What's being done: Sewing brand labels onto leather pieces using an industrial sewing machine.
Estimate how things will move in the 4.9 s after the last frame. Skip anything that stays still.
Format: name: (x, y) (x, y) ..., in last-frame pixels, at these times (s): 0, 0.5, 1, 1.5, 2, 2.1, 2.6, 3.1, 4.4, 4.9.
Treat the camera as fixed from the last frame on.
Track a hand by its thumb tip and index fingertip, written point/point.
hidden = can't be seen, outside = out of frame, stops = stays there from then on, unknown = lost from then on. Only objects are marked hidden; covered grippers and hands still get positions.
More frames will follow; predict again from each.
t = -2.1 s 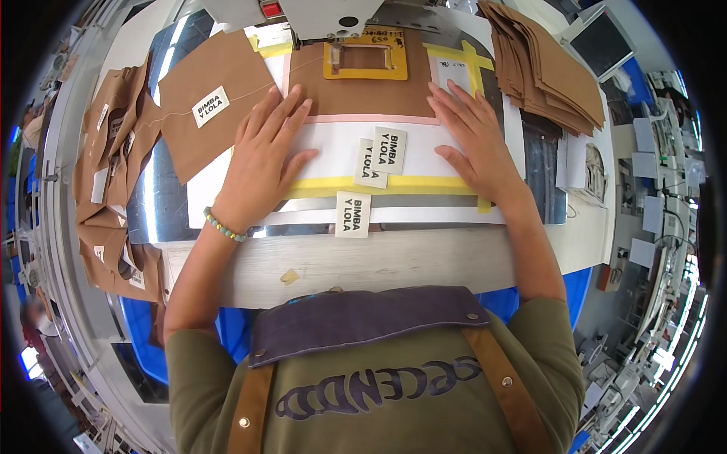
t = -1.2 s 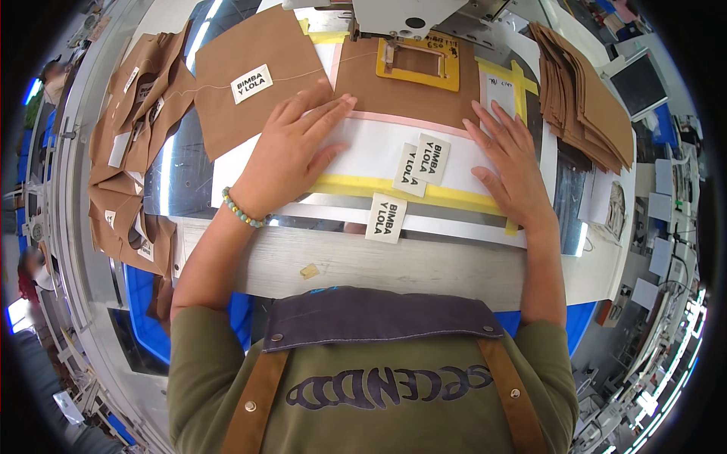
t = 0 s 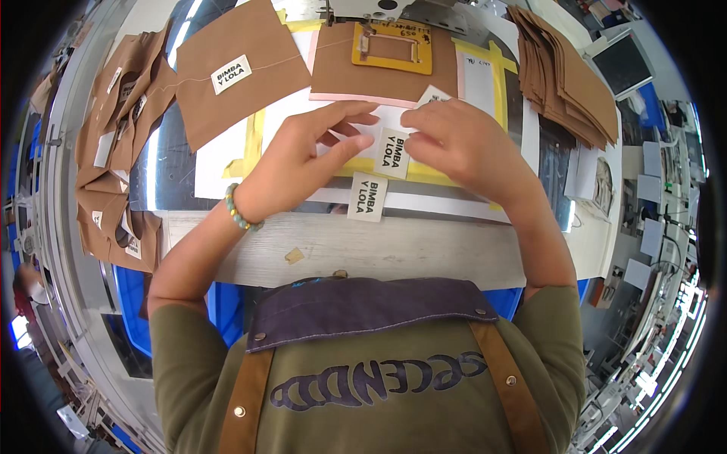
white BIMBA Y LOLA label: (432, 102) (442, 105) (432, 84) (393, 45) (393, 45) (392, 45) (392, 45) (390, 46) (340, 44) (340, 44)
brown leather piece: (384, 62) (384, 62) (384, 62) (384, 62) (384, 62) (384, 62) (386, 62) (387, 65) (344, 60) (344, 60)
left hand: (364, 145)/(377, 115) (373, 131)/(380, 115) (380, 124)/(388, 110) (354, 110)/(360, 92) (369, 91)/(379, 55) (366, 89)/(376, 55) (336, 69)/(351, 45) outside (460, 364)/(492, 344) (342, 108)/(353, 78)
right hand: (421, 144)/(411, 138) (449, 101)/(437, 88) (437, 76)/(440, 72) (389, 33)/(394, 31) (417, 50)/(408, 46) (428, 60)/(414, 54) (409, 66)/(386, 53) (416, 67)/(384, 57) (445, 59)/(431, 43) (510, 85)/(503, 73)

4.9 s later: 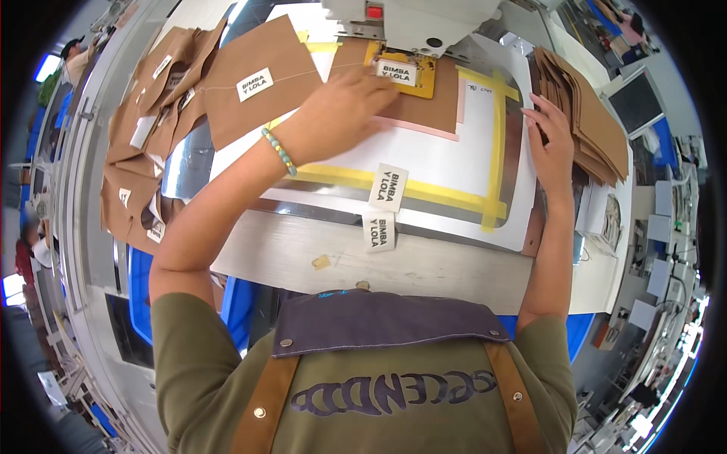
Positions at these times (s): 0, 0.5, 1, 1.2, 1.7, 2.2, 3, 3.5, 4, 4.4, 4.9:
white BIMBA Y LOLA label: (396, 73) (401, 70) (397, 72) (397, 65) (402, 61) (402, 61) (331, 82) (314, 57) (300, 52) stops
white BIMBA Y LOLA label: (389, 187) (389, 187) (389, 187) (389, 187) (389, 187) (389, 187) (389, 187) (389, 187) (418, 204) (441, 161) (441, 161)
white BIMBA Y LOLA label: (378, 232) (378, 232) (378, 232) (378, 232) (378, 232) (378, 232) (378, 232) (378, 232) (378, 232) (390, 214) (447, 169)
brown leather piece: (395, 87) (398, 86) (396, 86) (396, 79) (398, 71) (399, 73) (338, 77) (316, 62) (300, 55) stops
brown leather piece: (257, 83) (257, 83) (257, 83) (257, 83) (257, 83) (257, 83) (253, 77) (236, 77) stops
left hand: (382, 130)/(395, 104) (388, 100)/(401, 80) (390, 100)/(404, 81) (394, 95)/(406, 75) (344, 88)/(353, 50) (339, 94)/(350, 57) (278, 114)/(284, 110) (297, 81)/(304, 53) (319, 117)/(323, 85) (375, 237)/(386, 221) (410, 189)/(425, 145)
right hand: (532, 123)/(527, 112) (518, 125)/(512, 116) (519, 124)/(514, 116) (521, 124)/(516, 115) (496, 130)/(490, 117) (450, 123)/(459, 110) (470, 148)/(470, 144) (449, 189)/(449, 172) (423, 220)/(419, 195) (493, 178)/(474, 165) (590, 142)/(593, 130)

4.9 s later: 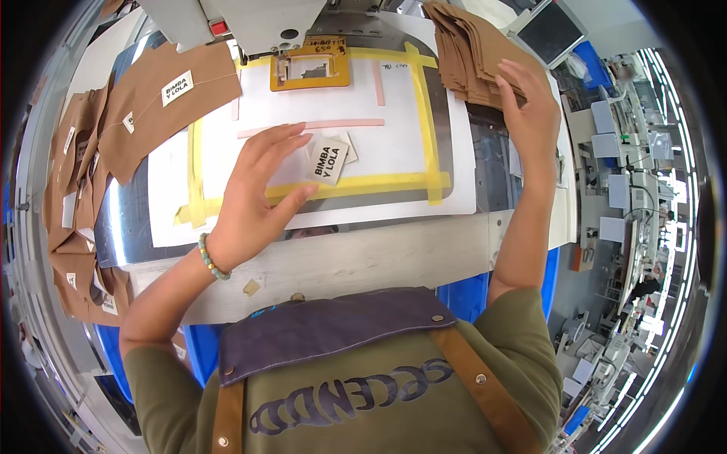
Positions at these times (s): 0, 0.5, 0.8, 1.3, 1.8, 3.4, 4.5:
white BIMBA Y LOLA label: (340, 149) (350, 170) (347, 169) stops
white BIMBA Y LOLA label: (329, 161) (337, 180) stops
brown leather piece: (511, 62) (496, 38) (446, 67) (378, 73) (315, 84) (307, 87) (307, 87)
left hand: (309, 191)/(310, 141) (316, 210)/(338, 163) (362, 160)/(385, 118) (322, 127)/(330, 119) (245, 139)/(251, 123) (253, 163)/(253, 119) (237, 156)/(237, 117)
right hand: (499, 80)/(500, 67) (509, 60)/(506, 53) (402, 99)/(397, 87) (388, 135)/(381, 112) (349, 138)/(348, 93) (380, 142)/(382, 98) (376, 146)/(371, 102)

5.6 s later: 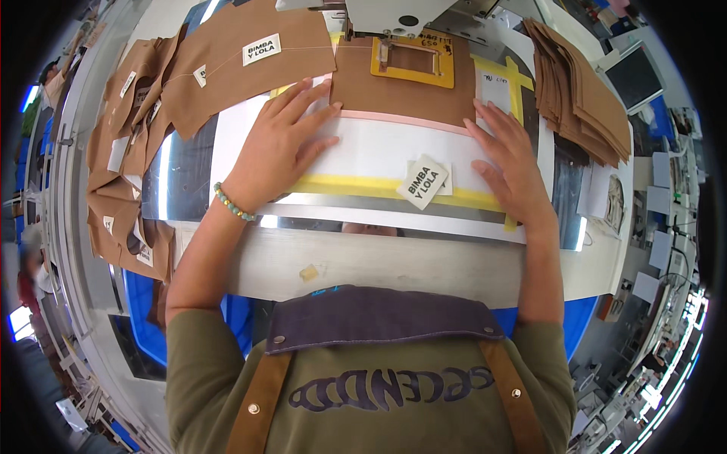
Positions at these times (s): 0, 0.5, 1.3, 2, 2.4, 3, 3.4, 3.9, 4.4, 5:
white BIMBA Y LOLA label: (423, 182) (421, 181) (404, 130) (411, 63) (412, 64) (408, 64) (408, 66) (407, 51) (414, 47) (378, 54)
brown leather piece: (403, 79) (403, 79) (403, 79) (403, 79) (403, 79) (405, 79) (404, 82) (402, 64) (411, 64) (383, 70)
left hand: (331, 141)/(337, 108) (324, 131)/(334, 101) (383, 140)/(387, 118) (381, 106)/(393, 70) (380, 102)/(391, 70) (353, 91)/(362, 55) (355, 98)/(364, 61) (326, 103)/(342, 70) (334, 103)/(353, 67) (360, 94)/(372, 62)
right hand: (472, 163)/(468, 123) (440, 174)/(426, 155) (418, 118)/(416, 115) (417, 55)/(414, 51) (444, 80)/(433, 74) (434, 80)/(399, 67) (432, 83)/(399, 73) (428, 65)/(398, 56) (477, 66)/(459, 44) (523, 54)/(519, 40)

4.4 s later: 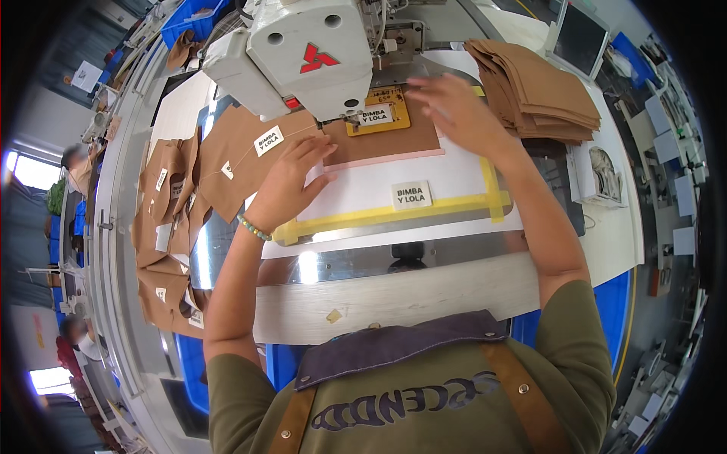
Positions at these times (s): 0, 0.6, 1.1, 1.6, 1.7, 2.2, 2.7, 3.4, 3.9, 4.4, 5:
white BIMBA Y LOLA label: (268, 141) (268, 141) (268, 141) (268, 141) (268, 141) (268, 141) (268, 141) (265, 187) (239, 177) (218, 170) (218, 170)
white BIMBA Y LOLA label: (376, 115) (351, 130) (347, 132) (347, 130) (346, 126) (344, 121) (344, 121) (337, 160) (272, 158) stops
brown leather piece: (269, 143) (269, 143) (269, 143) (269, 143) (269, 143) (269, 143) (269, 143) (261, 173) (207, 157) (221, 161) (221, 161)
brown leather piece: (378, 129) (357, 142) (352, 145) (352, 142) (351, 139) (348, 134) (343, 135) (347, 158) (277, 155) stops
brown leather piece: hidden hidden hidden hidden hidden hidden hidden hidden (546, 82) (533, 74) (414, 134)
left hand: (328, 178)/(334, 147) (347, 166)/(349, 137) (349, 166)/(354, 140) (347, 162)/(355, 138) (347, 158)/(353, 134) (318, 159)/(308, 123) (312, 164)/(308, 128) (309, 202)/(316, 187) (207, 206)/(218, 169) (326, 196)/(343, 170) (376, 180)/(387, 165)
right hand: (429, 111)/(410, 98) (467, 80)/(460, 68) (465, 84)/(457, 76) (461, 87)/(454, 80) (460, 89)/(452, 82) (432, 118)/(424, 106) (409, 153)/(401, 130) (441, 156)/(442, 149) (532, 93)/(534, 84) (534, 67)/(534, 64) (415, 190)/(408, 178)

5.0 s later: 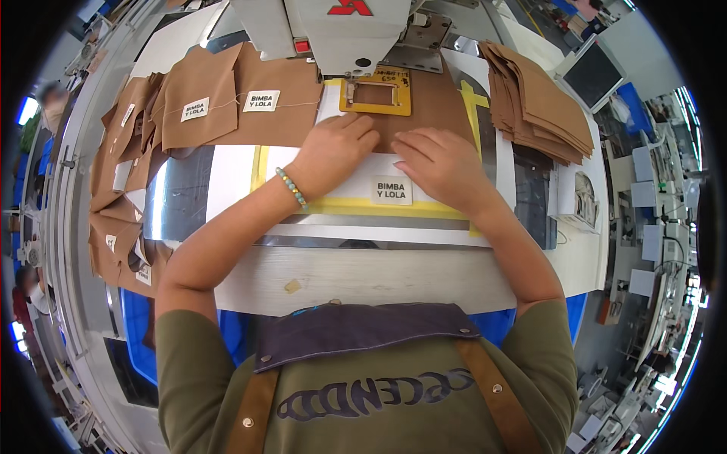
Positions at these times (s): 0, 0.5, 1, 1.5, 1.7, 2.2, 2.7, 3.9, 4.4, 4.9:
white BIMBA Y LOLA label: (392, 191) (392, 191) (392, 191) (392, 191) (392, 191) (391, 190) (385, 182) (373, 98) stops
brown leather piece: (416, 110) (372, 109) stops
left hand: (362, 149)/(378, 136) (306, 167)/(319, 136) (302, 169)/(316, 121) (304, 172)/(317, 123) (303, 170)/(314, 129) (313, 170)/(322, 133) (380, 193)/(391, 146) (351, 139)/(360, 104) (336, 125)/(340, 101) (328, 130)/(336, 100)
right hand: (402, 167)/(398, 153) (420, 170)/(423, 132) (430, 180)/(431, 136) (426, 182)/(423, 139) (427, 181)/(424, 139) (408, 192)/(411, 176) (395, 187)/(398, 180) (400, 102)/(390, 95) (398, 116)/(375, 104) (403, 115)/(371, 106)

